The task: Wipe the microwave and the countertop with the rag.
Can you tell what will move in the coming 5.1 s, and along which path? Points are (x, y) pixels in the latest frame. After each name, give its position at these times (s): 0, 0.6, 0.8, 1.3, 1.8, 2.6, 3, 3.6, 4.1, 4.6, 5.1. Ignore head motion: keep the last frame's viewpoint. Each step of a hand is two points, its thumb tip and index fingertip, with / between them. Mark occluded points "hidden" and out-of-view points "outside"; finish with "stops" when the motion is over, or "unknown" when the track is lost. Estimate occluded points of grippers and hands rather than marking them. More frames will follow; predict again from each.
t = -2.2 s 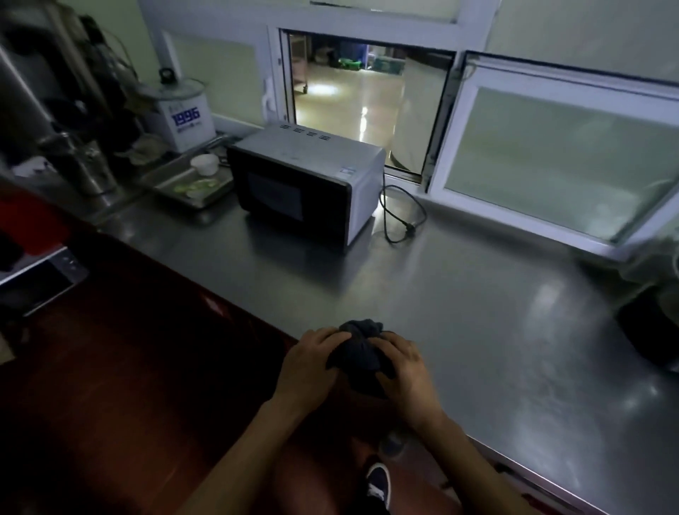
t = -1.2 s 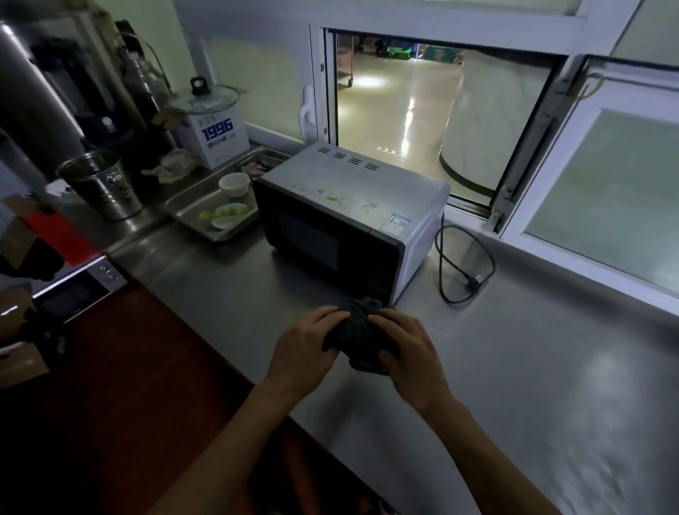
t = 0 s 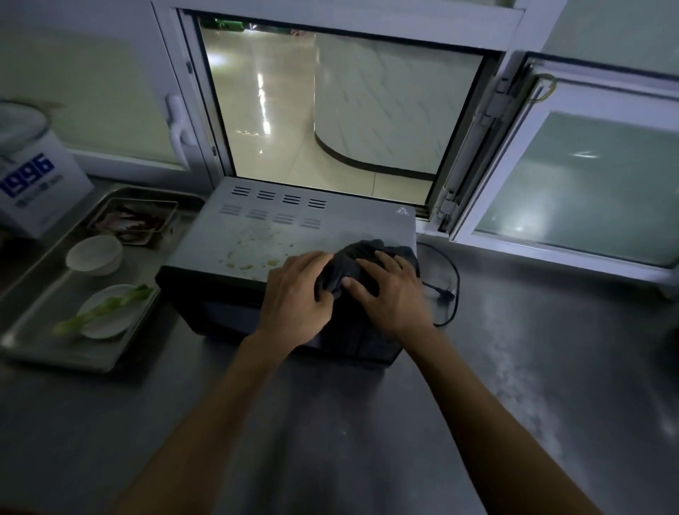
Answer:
dark grey rag: (364, 268) (356, 274) (347, 269) (266, 246) (232, 242) (371, 266) (355, 249) (244, 224) (228, 255) (339, 299) (381, 317)
left hand: (323, 290)/(324, 256) (285, 303)/(292, 283) (254, 291)/(257, 273) (176, 262)/(180, 252) (174, 259)/(182, 244) (309, 280)/(313, 270) (253, 269)/(255, 262) (168, 257)/(176, 247) (167, 262)/(179, 250) (267, 305)/(281, 289) (306, 315)/(324, 296)
right hand: (349, 279)/(360, 259) (330, 285)/(349, 253) (321, 281)/(335, 246) (243, 254)/(258, 222) (211, 258)/(223, 224) (355, 282)/(364, 250) (332, 261)/(344, 232) (221, 238)/(235, 209) (206, 273)/(225, 240) (326, 319)/(344, 293) (367, 337)/(402, 310)

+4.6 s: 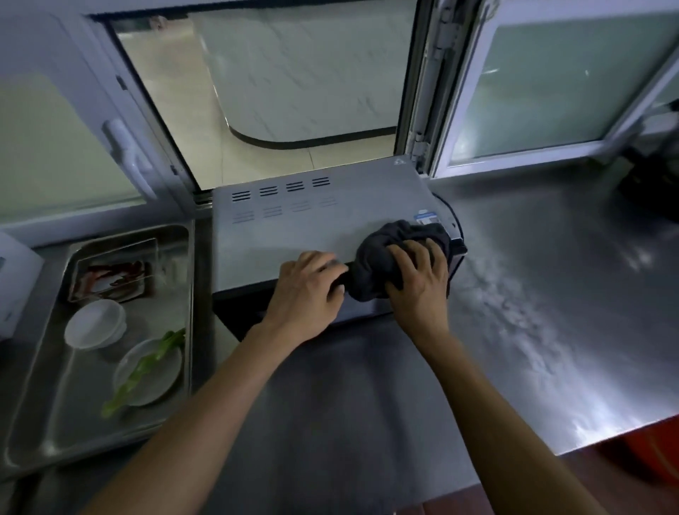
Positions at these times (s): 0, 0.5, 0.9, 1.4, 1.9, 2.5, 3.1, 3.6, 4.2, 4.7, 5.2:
dark grey rag: (395, 256) (435, 257) (428, 258) (344, 279) (265, 316) (345, 299) (443, 275) (387, 305) (278, 333) (317, 325) (421, 296)
left hand: (338, 286)/(341, 267) (375, 281)/(381, 259) (346, 286)/(359, 264) (234, 292)/(260, 277) (219, 300)/(236, 285) (314, 299)/(326, 275) (405, 283)/(416, 261) (343, 296)/(358, 275) (246, 320)/(266, 299) (284, 314)/(300, 293) (372, 301)/(384, 280)
right hand: (391, 278)/(396, 249) (429, 279)/(452, 243) (409, 272)/(442, 254) (326, 290)/(363, 275) (239, 331)/(277, 313) (319, 308)/(359, 299) (430, 275)/(458, 274) (372, 297)/(396, 300) (248, 330)/(287, 330) (296, 323)/(329, 322) (405, 294)/(431, 295)

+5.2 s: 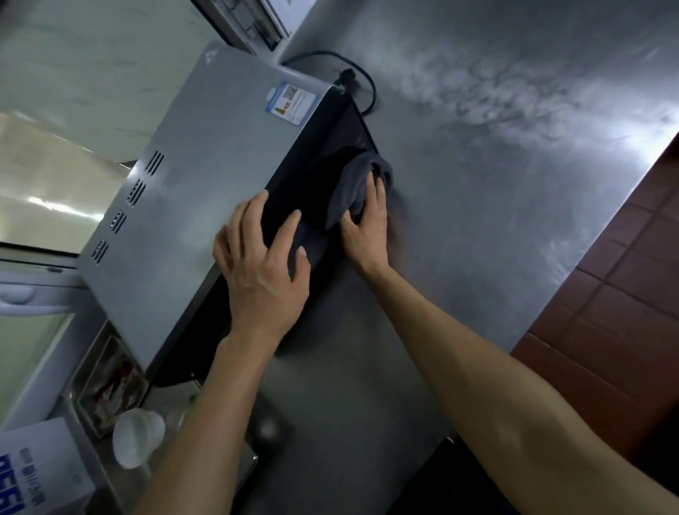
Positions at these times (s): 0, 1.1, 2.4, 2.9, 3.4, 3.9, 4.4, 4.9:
dark grey rag: (359, 186) (384, 247) (359, 252) (307, 325) (282, 375) (293, 383) (303, 353) (302, 336)
left hand: (294, 247)/(290, 214) (376, 312)/(367, 285) (379, 292)/(350, 260) (328, 369)/(301, 337) (312, 420)/(283, 388) (320, 431)/(287, 399) (342, 391)/(315, 371) (337, 367)/(311, 345)
right hand: (339, 199)/(370, 174) (400, 258)/(395, 230) (370, 253)/(356, 233) (318, 329)/(306, 308) (303, 384)/(290, 362) (328, 396)/(306, 372) (345, 362)/(318, 338) (332, 344)/(313, 323)

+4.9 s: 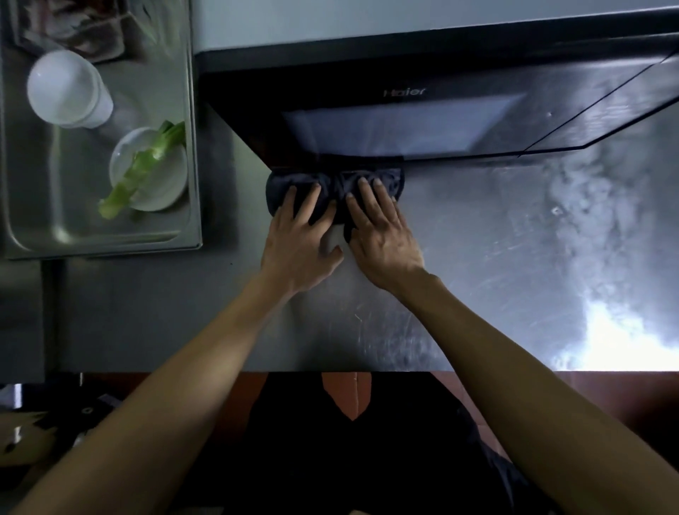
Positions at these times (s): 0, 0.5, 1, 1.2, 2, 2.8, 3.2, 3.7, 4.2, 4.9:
dark grey rag: (334, 194) (402, 191) (527, 182) (542, 182) (438, 237) (354, 282) (418, 317) (611, 365) outside outside
left hand: (337, 250)/(330, 209) (407, 247)/(406, 200) (509, 230)/(531, 192) (521, 235)/(547, 200) (405, 290)/(422, 258) (303, 333)/(321, 312) (378, 361)/(405, 341) (588, 407)/(655, 413) outside outside
right hand: (356, 231)/(356, 195) (442, 222)/(442, 188) (572, 217)/(569, 190) (589, 219)/(585, 182) (443, 272)/(447, 243) (339, 332)/(344, 300) (422, 368)/(423, 337) (646, 432)/(665, 406) outside outside

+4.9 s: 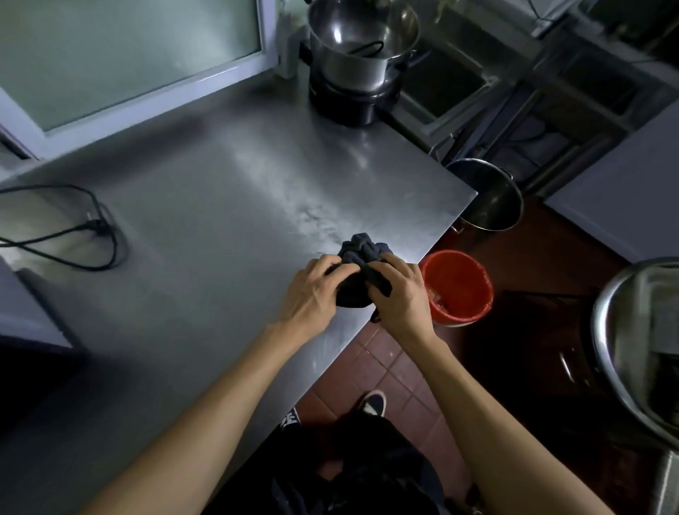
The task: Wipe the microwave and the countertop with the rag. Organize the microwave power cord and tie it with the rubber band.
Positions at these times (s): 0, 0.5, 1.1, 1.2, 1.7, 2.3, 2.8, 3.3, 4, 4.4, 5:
dark grey rag: (360, 270) (407, 230) (419, 211) (416, 207) (420, 200) (418, 206) stops
black power cord with plug: (62, 227) (62, 227) (62, 227) (62, 227) (62, 227) (62, 227) (62, 227) (62, 227) (62, 227) (62, 227) (43, 226)
left hand: (325, 288)/(353, 267) (404, 233)/(422, 214) (424, 211)/(430, 194) (421, 207)/(425, 192) (401, 217)/(395, 207) (301, 332)/(282, 311) (228, 429)/(199, 407) (186, 365)/(168, 349) (127, 277)/(111, 268) (96, 256)/(88, 248) (113, 244)/(109, 245)
right hand: (371, 286)/(368, 265) (433, 229)/(430, 213) (443, 203)/(438, 190) (439, 199)/(434, 187) (422, 207)/(415, 195) (331, 299)/(316, 279) (267, 376)/(247, 355) (227, 322)/(214, 308) (179, 252)/(167, 244) (138, 232)/(128, 226) (128, 222)/(111, 218)

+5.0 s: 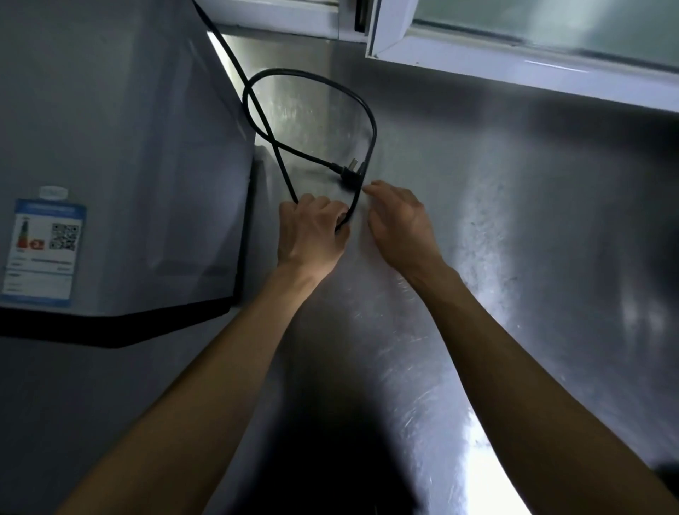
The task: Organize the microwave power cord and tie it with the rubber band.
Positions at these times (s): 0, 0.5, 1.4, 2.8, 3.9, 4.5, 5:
black power cord with plug: (310, 147) (311, 130) (301, 136) (362, 271) (328, 277) (280, 298) (369, 297)
left hand: (347, 220)/(342, 213) (316, 211)/(320, 205) (304, 213)/(305, 205) (339, 368)/(338, 319) (249, 411)/(258, 415) (132, 412)/(130, 411) (221, 369)/(242, 352)
right hand: (381, 211)/(371, 190) (359, 210)/(351, 175) (345, 186)/(339, 179) (453, 413)/(438, 399) (398, 352)/(440, 300) (359, 347)/(359, 336) (490, 388)/(498, 352)

